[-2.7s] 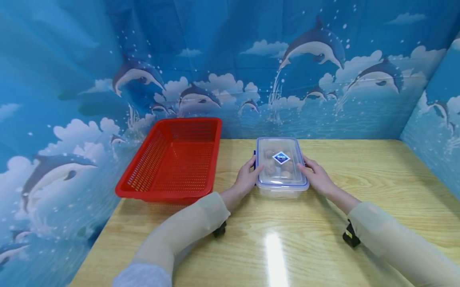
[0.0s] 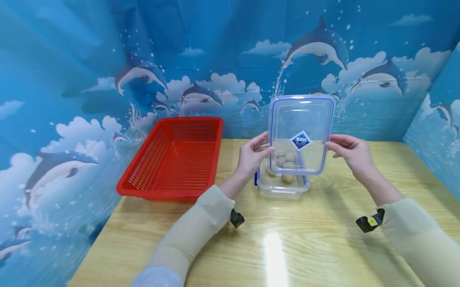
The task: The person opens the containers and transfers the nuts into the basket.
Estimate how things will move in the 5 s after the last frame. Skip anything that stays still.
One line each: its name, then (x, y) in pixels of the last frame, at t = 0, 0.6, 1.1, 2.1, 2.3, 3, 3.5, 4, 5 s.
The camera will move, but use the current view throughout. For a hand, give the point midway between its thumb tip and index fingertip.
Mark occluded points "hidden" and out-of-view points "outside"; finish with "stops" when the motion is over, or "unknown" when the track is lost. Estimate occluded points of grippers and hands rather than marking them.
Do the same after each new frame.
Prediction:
clear plastic lid with blue seal: (301, 136) (308, 133) (311, 138) (308, 144) (303, 145) (299, 144) (300, 142) (309, 144) (357, 156)
left hand: (271, 140) (275, 136) (276, 139) (272, 134) (273, 136) (271, 138) (273, 140) (283, 145) (332, 157)
right hand: (326, 140) (333, 138) (334, 141) (331, 143) (329, 143) (330, 142) (330, 140) (336, 142) (386, 152)

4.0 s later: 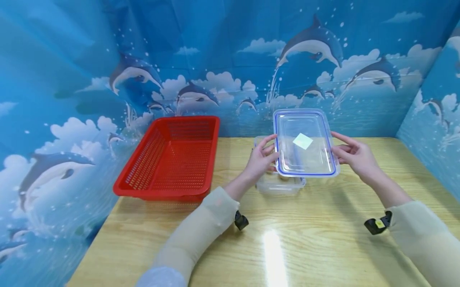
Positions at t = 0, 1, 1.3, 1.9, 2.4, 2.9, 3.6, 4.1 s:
clear plastic lid with blue seal: (304, 142) (351, 153) (357, 159) (353, 170) (351, 173) (350, 175) stops
left hand: (279, 143) (327, 154) (335, 161) (333, 173) (332, 177) (330, 179) (329, 181) (332, 178)
right hand: (331, 139) (380, 148) (387, 155) (377, 167) (375, 172) (372, 175) stops

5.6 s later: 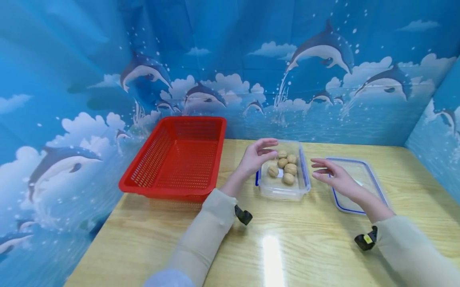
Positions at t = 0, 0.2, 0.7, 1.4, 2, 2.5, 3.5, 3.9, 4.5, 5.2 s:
walnut: (272, 171) (272, 171) (272, 171) (272, 171) (272, 171) (275, 176) (279, 171) (282, 163) (281, 146) (236, 133)
left hand: (277, 147) (276, 149) (279, 158) (276, 166) (274, 169) (276, 176) (279, 171) (283, 164) (282, 149) (237, 135)
right hand: (313, 166) (306, 166) (303, 168) stops

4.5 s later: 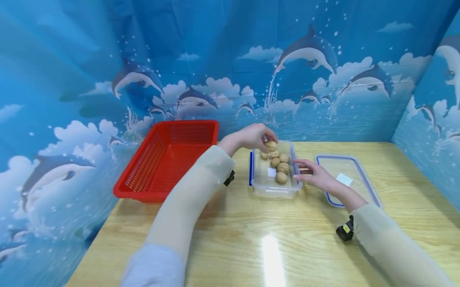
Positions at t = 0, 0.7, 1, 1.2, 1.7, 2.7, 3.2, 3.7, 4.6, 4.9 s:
walnut: (271, 146) (228, 134) (207, 137) (196, 141) (180, 151) (186, 163) stops
left hand: (273, 149) (229, 136) (208, 138) (198, 143) (181, 151) (187, 163) (187, 165) (187, 159) (225, 138) (252, 138)

